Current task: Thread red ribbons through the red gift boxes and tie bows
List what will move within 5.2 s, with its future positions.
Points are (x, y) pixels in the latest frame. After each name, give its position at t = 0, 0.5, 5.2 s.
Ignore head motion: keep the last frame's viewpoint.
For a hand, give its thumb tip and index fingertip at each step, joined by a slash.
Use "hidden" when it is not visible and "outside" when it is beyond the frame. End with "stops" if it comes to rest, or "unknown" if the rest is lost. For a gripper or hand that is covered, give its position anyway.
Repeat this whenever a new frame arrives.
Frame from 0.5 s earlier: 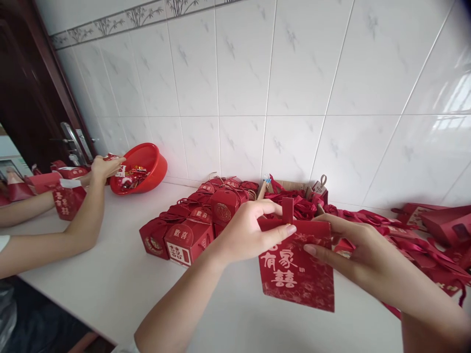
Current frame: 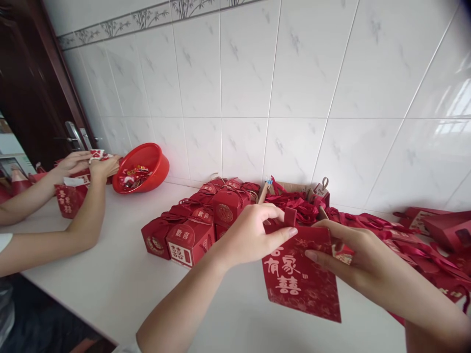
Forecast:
red gift box with large characters and top loop: (302, 270) (299, 268) (351, 204)
left hand: (298, 229)/(295, 233) (299, 227)/(293, 228) (312, 337)/(305, 230)
right hand: (312, 249)/(317, 251) (310, 247)/(318, 252) (340, 265)/(320, 246)

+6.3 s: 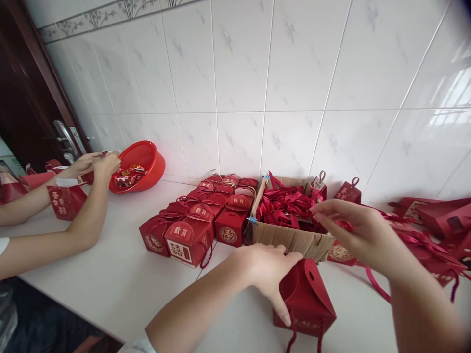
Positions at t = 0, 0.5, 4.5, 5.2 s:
red gift box with rope handles: (305, 301) (305, 301) (298, 301) (292, 295)
left hand: (291, 330)/(303, 258) (296, 318)/(297, 266) (301, 301)/(282, 265) (301, 239)/(294, 253)
right hand: (318, 217)/(312, 217) (291, 235)/(301, 244) unknown

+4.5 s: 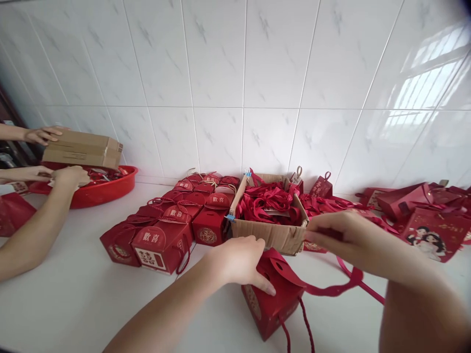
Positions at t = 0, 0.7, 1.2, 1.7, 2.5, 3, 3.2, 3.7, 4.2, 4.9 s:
red satin ribbon: hidden (312, 297) (304, 289) (301, 288) (299, 290) (300, 289) (303, 284) (300, 268) (294, 273) (282, 257)
left hand: (275, 297)/(259, 263) (274, 235)/(268, 250) (264, 265)/(262, 265) (269, 290)/(257, 268) (271, 269)/(266, 269) (270, 264)/(267, 267) (271, 257)/(270, 258) (269, 244)/(257, 253) (251, 281)/(234, 278) (248, 227)/(240, 233)

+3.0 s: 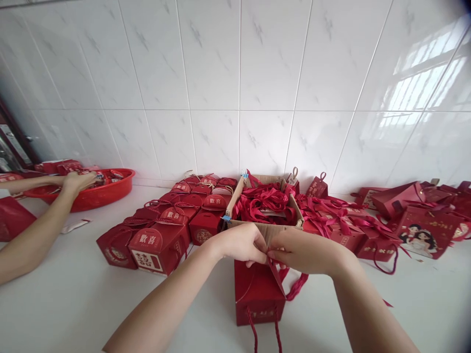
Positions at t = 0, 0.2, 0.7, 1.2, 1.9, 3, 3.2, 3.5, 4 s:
red satin ribbon: (294, 287) (297, 282) (292, 266) (288, 272) (275, 256) (290, 241) (278, 248) (272, 266) (274, 275)
left hand: (265, 264)/(262, 267) (266, 256)/(265, 258) (263, 244)/(252, 252) (246, 280)/(230, 278) (243, 228)/(235, 233) (246, 297)/(250, 262) (242, 285)/(245, 254) (237, 281)/(241, 250) (230, 265)/(240, 247)
right hand: (276, 252)/(290, 267) (278, 248)/(281, 258) (293, 238)/(295, 246) (276, 254)/(269, 256) (263, 224)/(263, 224) (307, 197)/(307, 212) (280, 222)/(290, 237) (258, 249)/(274, 257) (249, 255)/(262, 260)

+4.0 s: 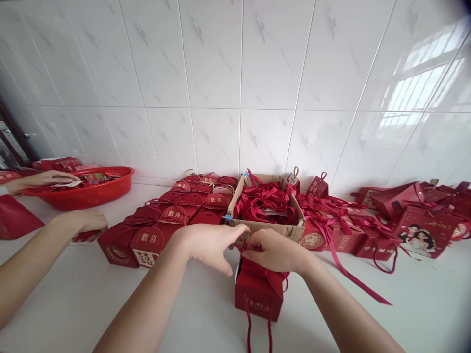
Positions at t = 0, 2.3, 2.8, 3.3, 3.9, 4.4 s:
red satin ribbon: (276, 275) hidden (287, 268) (277, 262) (268, 261) (252, 249)
white and red stick packet: hidden (412, 312) outside hidden hidden hidden
left hand: (233, 264)/(242, 246) (353, 303)/(367, 273) (239, 251)/(240, 251) (247, 249)/(236, 252) (246, 229)/(232, 235) (241, 231)/(226, 238)

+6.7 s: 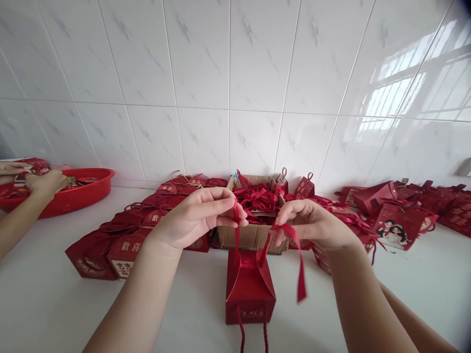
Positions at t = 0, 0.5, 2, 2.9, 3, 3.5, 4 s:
left hand: (237, 200)/(236, 212) (242, 197)/(246, 192) (238, 185)/(235, 188) (235, 185)/(228, 185) (235, 186)/(228, 185) (260, 202)/(251, 185) (265, 211)/(265, 210)
right hand: (284, 231)/(278, 228) (278, 200)/(278, 205) (282, 198)/(280, 204) (294, 192)/(295, 199) (294, 192)/(295, 199) (269, 205)/(265, 206) (267, 216)/(265, 212)

